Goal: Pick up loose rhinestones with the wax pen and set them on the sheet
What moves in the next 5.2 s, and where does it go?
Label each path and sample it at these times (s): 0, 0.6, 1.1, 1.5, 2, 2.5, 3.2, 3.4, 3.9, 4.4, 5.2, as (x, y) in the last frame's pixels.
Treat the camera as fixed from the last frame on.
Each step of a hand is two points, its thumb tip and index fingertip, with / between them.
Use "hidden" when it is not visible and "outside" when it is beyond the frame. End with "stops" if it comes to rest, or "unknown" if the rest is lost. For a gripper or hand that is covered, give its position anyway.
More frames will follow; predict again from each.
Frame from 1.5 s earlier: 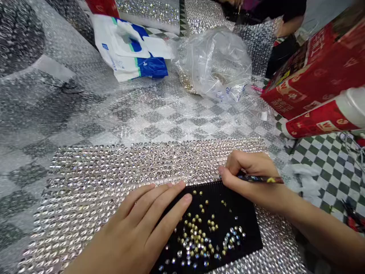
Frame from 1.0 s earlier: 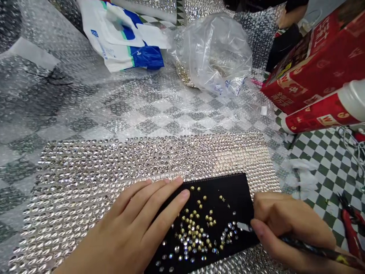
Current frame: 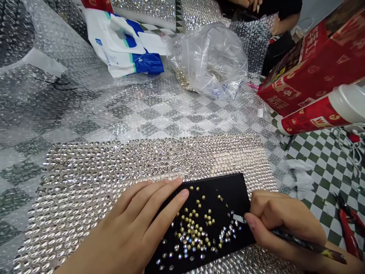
black wax pen with white tip: (288, 237) (291, 234) (257, 188) (259, 195) (279, 218) (291, 206) (264, 190) (281, 214) (281, 257) (293, 204) (296, 213)
left hand: (181, 262)/(186, 195) (183, 262)/(187, 195) (177, 255)/(186, 198) (175, 256)/(185, 196) (180, 260)/(186, 194) (172, 253)/(188, 200) (168, 257)/(188, 200) (162, 250)/(187, 198) (176, 260)/(188, 198) (180, 261)/(189, 197) (176, 262)/(189, 197)
right hand: (247, 210)/(275, 238) (252, 205)/(279, 235) (225, 179)/(237, 188) (228, 181)/(238, 194) (248, 204)/(278, 227) (255, 185)/(284, 213) (231, 172)/(252, 196) (245, 196)/(278, 224) (234, 226)/(274, 261) (249, 184)/(278, 212) (249, 193)/(259, 207)

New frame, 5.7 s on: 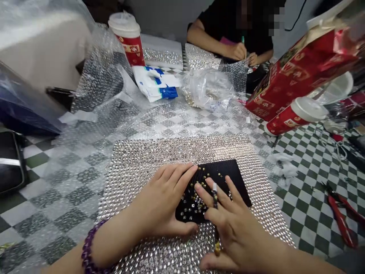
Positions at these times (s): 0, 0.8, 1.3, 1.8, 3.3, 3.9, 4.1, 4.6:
black wax pen with white tip: (216, 218) (214, 209) (220, 204) (221, 209) (238, 206) (237, 209) (241, 205) (244, 203)
right hand: outside/(200, 214) (194, 267)/(198, 204) (200, 247)/(206, 204) (200, 254)/(206, 207) (216, 243)/(222, 208) (217, 248)/(222, 208) (222, 242)/(224, 200) (227, 233)/(226, 191)

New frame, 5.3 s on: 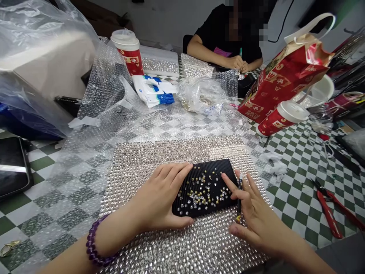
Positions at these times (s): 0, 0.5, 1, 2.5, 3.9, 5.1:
black wax pen with white tip: (240, 199) (246, 196) (241, 190) (232, 195) (224, 188) (225, 183)
right hand: (223, 232)/(223, 194) (230, 227)/(230, 196) (228, 221)/(224, 181) (214, 228)/(213, 185) (209, 223)/(207, 177) (212, 211)/(207, 171)

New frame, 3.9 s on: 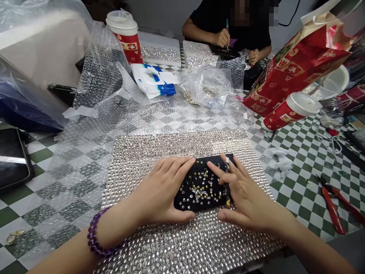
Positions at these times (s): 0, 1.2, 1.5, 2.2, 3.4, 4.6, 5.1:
black wax pen with white tip: (228, 183) (228, 178) (233, 176) (215, 178) (229, 184) (233, 190) (236, 188)
right hand: (211, 217)/(209, 172) (215, 205)/(210, 165) (217, 203)/(212, 168) (199, 209)/(193, 169) (216, 222)/(210, 175) (222, 246)/(213, 176) (224, 241)/(215, 178)

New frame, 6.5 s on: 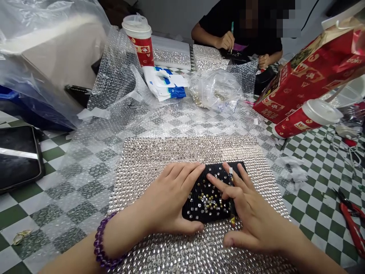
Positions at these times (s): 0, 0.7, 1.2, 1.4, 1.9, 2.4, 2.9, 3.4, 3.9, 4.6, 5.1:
black wax pen with white tip: (232, 197) (238, 195) (242, 197) (246, 197) (249, 199) (249, 197) (227, 199) (234, 195) (236, 193) (237, 195) (229, 199)
right hand: (218, 254)/(212, 181) (224, 243)/(217, 181) (228, 246)/(220, 189) (232, 248)/(224, 187) (235, 250)/(226, 187) (236, 247)/(226, 188) (215, 256)/(207, 182) (224, 242)/(211, 178) (227, 237)/(213, 177) (227, 248)/(216, 184) (216, 249)/(208, 183)

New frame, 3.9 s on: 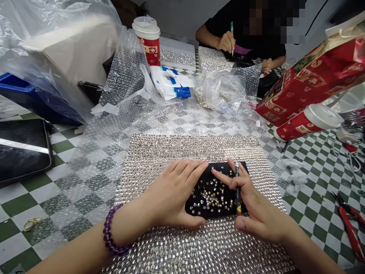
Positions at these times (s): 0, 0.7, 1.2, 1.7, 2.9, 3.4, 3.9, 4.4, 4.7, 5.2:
black wax pen with white tip: (238, 190) (240, 192) (231, 196) (235, 194) (250, 212) (252, 211) (259, 209) (263, 204) (263, 204) (256, 208)
right hand: (229, 231)/(216, 175) (229, 241)/(219, 181) (218, 243)/(211, 180) (224, 239)/(216, 183) (241, 273)/(225, 198) (243, 265)/(226, 194) (254, 269)/(231, 195) (261, 267)/(234, 198) (261, 266)/(234, 196) (248, 265)/(227, 199)

